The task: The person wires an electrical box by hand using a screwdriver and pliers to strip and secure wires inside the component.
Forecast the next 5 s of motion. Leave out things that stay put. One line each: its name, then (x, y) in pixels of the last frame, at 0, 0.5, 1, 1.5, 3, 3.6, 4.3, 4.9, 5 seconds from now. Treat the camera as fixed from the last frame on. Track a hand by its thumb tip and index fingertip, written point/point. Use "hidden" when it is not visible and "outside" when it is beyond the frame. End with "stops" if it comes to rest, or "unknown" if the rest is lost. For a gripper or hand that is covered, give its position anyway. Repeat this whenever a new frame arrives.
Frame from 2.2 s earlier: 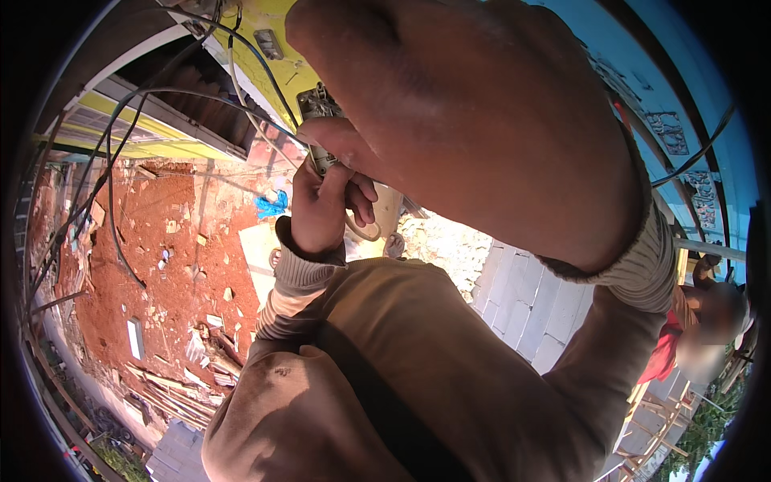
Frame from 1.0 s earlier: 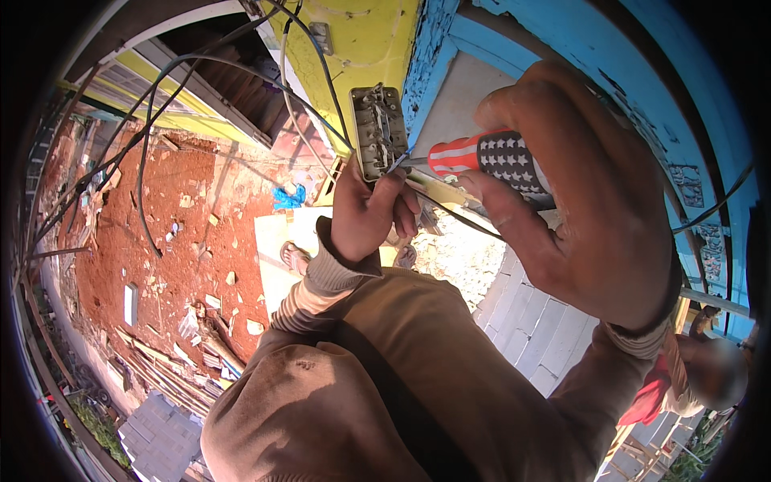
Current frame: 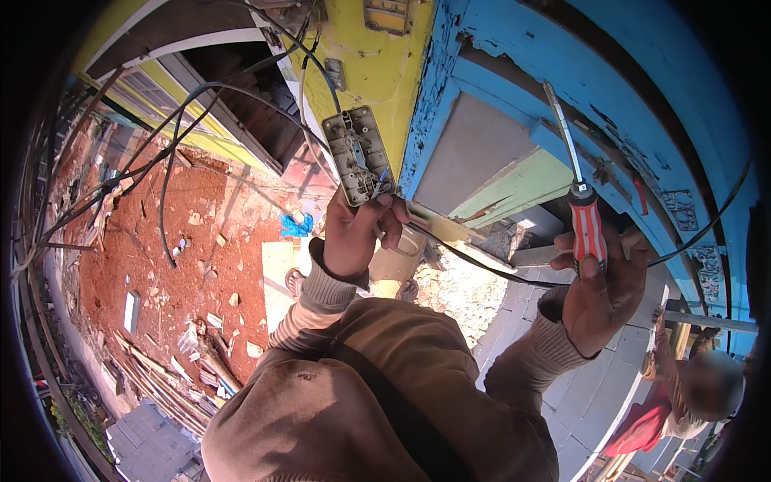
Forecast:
beige electrical socket box: (358, 154) (340, 166) (348, 168) (344, 177) (359, 187) (356, 188) (362, 182) (351, 184) (349, 185)
flag-pattern screwdriver: (583, 205) (438, 229) (488, 231) (522, 233) (506, 206) (492, 216) (467, 225) (445, 184) (444, 184)
white cable with blue and dark wires: (383, 187) (398, 215) (396, 229) (376, 244) (418, 231) (418, 211) (420, 216) (418, 223) (417, 224)
left hand: (375, 197)/(384, 192) (357, 196)/(394, 154) (358, 212)/(387, 165) (319, 208)/(388, 168) (393, 222)/(393, 170) (393, 223)/(392, 165) (405, 220)/(401, 167) (358, 196)/(384, 167) (358, 196)/(383, 166)
right hand: (578, 254)/(607, 215) (402, 236)/(426, 223) (450, 247)/(460, 212) (464, 248)/(494, 230) (456, 216)/(447, 200) (426, 219)/(439, 214) (423, 220)/(440, 207) (419, 205)/(426, 187) (418, 207)/(425, 189)

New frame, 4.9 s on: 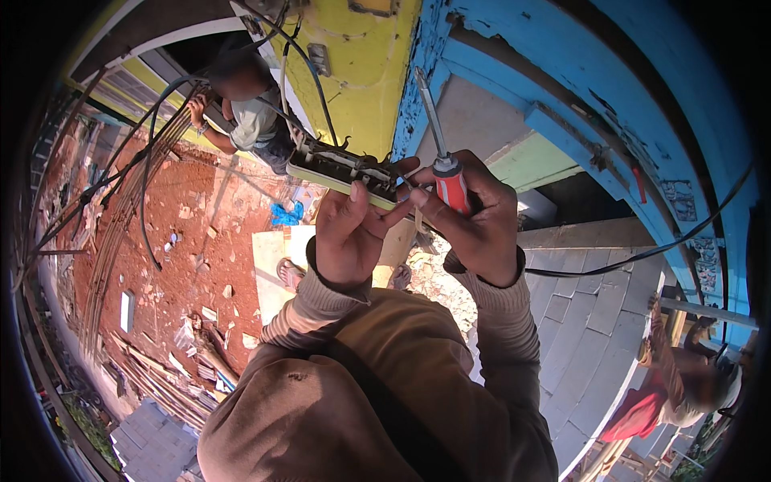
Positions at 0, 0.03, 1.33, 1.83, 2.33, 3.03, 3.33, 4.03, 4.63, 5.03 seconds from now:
beige electrical socket box: (345, 172) (343, 173) (354, 199) (360, 201) (363, 190) (356, 186) (347, 177) (341, 174) (338, 171) (340, 167)
flag-pattern screwdriver: (447, 172) (445, 173) (446, 196) (456, 202) (470, 222) (448, 250) (445, 218) (449, 196) (448, 183) (449, 203)
white cable with blue and dark wires: (417, 214) (415, 215) (417, 197) (421, 199) (422, 230) (418, 230) (415, 236) (411, 225) (384, 217) (391, 223)
left hand: (352, 185)/(381, 153) (352, 185)/(380, 152) (406, 226)/(371, 155) (415, 228)/(367, 154) (416, 230)/(384, 155) (411, 227)/(393, 152) (401, 219)/(376, 145) (390, 212)/(371, 143) (387, 223)/(373, 151) (361, 216)/(378, 156)
right hand: (418, 195)/(426, 175) (417, 196)/(425, 177) (414, 212)/(443, 205) (424, 210)/(447, 204) (435, 226)/(441, 212) (439, 234)/(432, 212) (423, 219)/(421, 199) (400, 217)/(417, 199) (387, 225)/(408, 193) (405, 248)/(435, 197)

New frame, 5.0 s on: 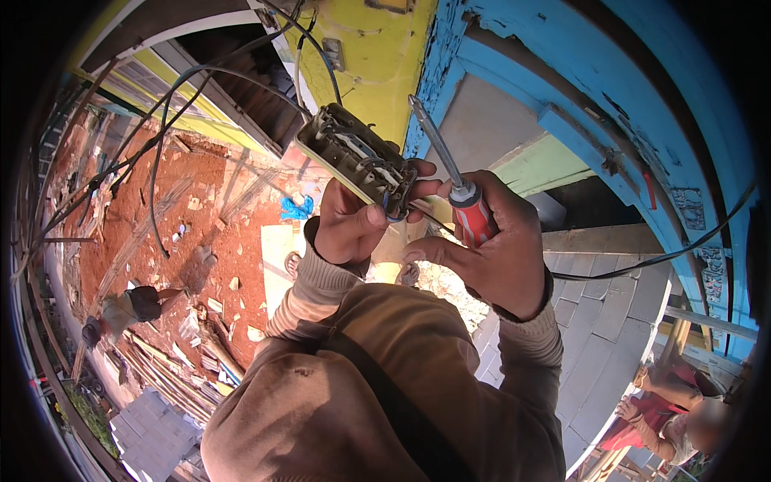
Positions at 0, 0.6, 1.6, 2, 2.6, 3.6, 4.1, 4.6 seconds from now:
beige electrical socket box: (357, 159) (329, 162) (345, 173) (346, 174) (343, 183) (351, 191) stops
flag-pattern screwdriver: (465, 199) (501, 236) (508, 222) (506, 226) (509, 224) (532, 227) (524, 227) (513, 230)
white cable with blue and dark wires: (406, 217) (387, 239) (389, 254) (394, 251) (395, 256) (400, 259) (401, 260) (406, 262)
left hand: (377, 208)/(395, 149) (347, 218)/(372, 144) (373, 239)/(389, 157) (380, 241)/(385, 153) (384, 253)/(386, 156) (395, 268)/(389, 171) (397, 261)/(375, 164) (401, 272)/(380, 173)
right hand: (419, 242)/(451, 192) (523, 265)/(515, 211) (572, 266)/(556, 184) (591, 281)/(627, 200) (634, 264)/(654, 96) (644, 264)/(688, 114) (600, 279)/(665, 125) (586, 274)/(648, 154)

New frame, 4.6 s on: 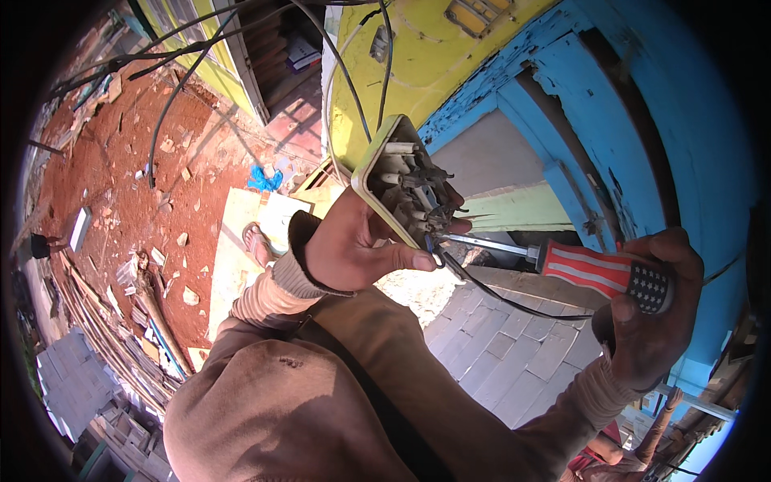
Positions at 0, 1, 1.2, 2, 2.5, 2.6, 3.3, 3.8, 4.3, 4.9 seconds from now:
beige electrical socket box: (404, 183) (385, 179) (388, 181) (371, 155) (378, 156) (372, 167) (391, 141) (394, 139) (404, 141) (411, 141)
flag-pattern screwdriver: (559, 260) (550, 269) (546, 269) (462, 247) (469, 237) (467, 243) (443, 246) (442, 245) (439, 245) (445, 248)
white cable with blue and dark wires: (442, 263) (431, 265) (432, 265) (404, 230) (412, 228) (416, 227) (400, 227) (411, 217) (406, 221) (410, 223)
left hand: (432, 271)/(441, 174) (419, 265)/(427, 174) (418, 267)/(426, 177) (389, 215)/(414, 151) (391, 219)/(405, 143) (392, 226)/(403, 138) (403, 222)/(414, 159) (397, 199)/(406, 167) (389, 192)/(401, 173) (390, 197)/(406, 177)
right hand: (614, 301)/(658, 237) (602, 320)/(625, 263) (599, 311)/(619, 264) (411, 249)/(435, 260) (426, 241)/(453, 253) (425, 238)/(449, 246) (405, 248)/(406, 244) (408, 236)/(423, 247) (406, 238)/(425, 256) (409, 239)/(430, 260)

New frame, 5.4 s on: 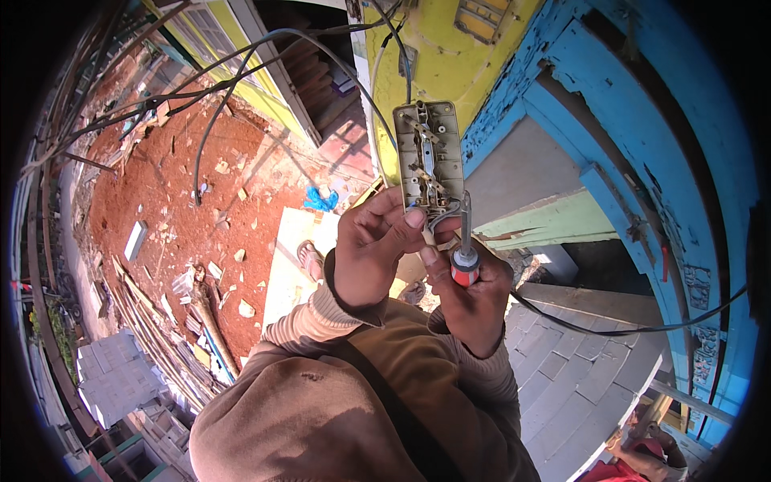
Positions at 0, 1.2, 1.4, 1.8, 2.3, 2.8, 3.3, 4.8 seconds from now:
beige electrical socket box: (428, 160) (420, 163) (425, 162) (425, 160) (407, 166) (409, 169) (419, 174) (414, 154)
flag-pattern screwdriver: (465, 261) (489, 268) (495, 256) (488, 254) (476, 271) (473, 264) (463, 249) (473, 234)
white cable with blue and dark wires: (429, 237) (438, 246) (443, 244) (442, 241) (445, 229) (457, 221) (461, 227) (439, 212)
left hand: (411, 210)/(431, 193) (409, 226)/(415, 176) (414, 225)/(422, 164) (425, 222)/(441, 162) (428, 221)/(429, 164) (431, 228)/(435, 172) (436, 236)/(438, 206) (423, 203)/(431, 162)
right hand: (428, 253)/(444, 269) (442, 260)/(443, 270) (444, 262)/(442, 268) (442, 257)/(440, 244) (438, 244)/(456, 238) (448, 239)/(476, 228) (458, 241)/(484, 183) (445, 226)/(468, 205)

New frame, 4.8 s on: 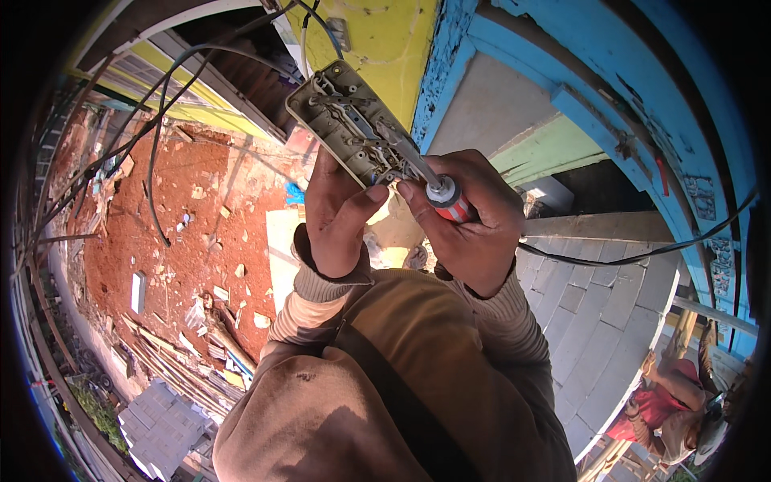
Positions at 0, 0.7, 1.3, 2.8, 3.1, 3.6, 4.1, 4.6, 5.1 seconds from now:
beige electrical socket box: (353, 124) (307, 150) (296, 169) (300, 160) (288, 167) (273, 165) (295, 145) (316, 153) (325, 149)
flag-pattern screwdriver: (442, 192) (488, 200) (424, 247) (426, 226) (408, 242) (379, 175) (327, 200) (426, 198) (400, 224)
white cable with blue and dark wires: (398, 178) (349, 222) (358, 222) (367, 186) (351, 192) (363, 183) (375, 174) (385, 166) (393, 166)
left hand: (376, 174)/(376, 127) (249, 140)/(324, 104) (221, 190)/(324, 119) (239, 208)/(289, 118) (232, 211)/(289, 120) (241, 195)/(262, 139) (244, 206)/(277, 144) (249, 191)/(327, 107) (257, 190)/(339, 112)
right hand: (409, 191)/(428, 161) (464, 212)/(470, 178) (359, 239)/(368, 188) (369, 205)/(376, 178) (359, 216)/(353, 188) (356, 197)/(370, 173) (339, 212)/(375, 179) (381, 195)/(392, 175) (387, 198)/(398, 188)

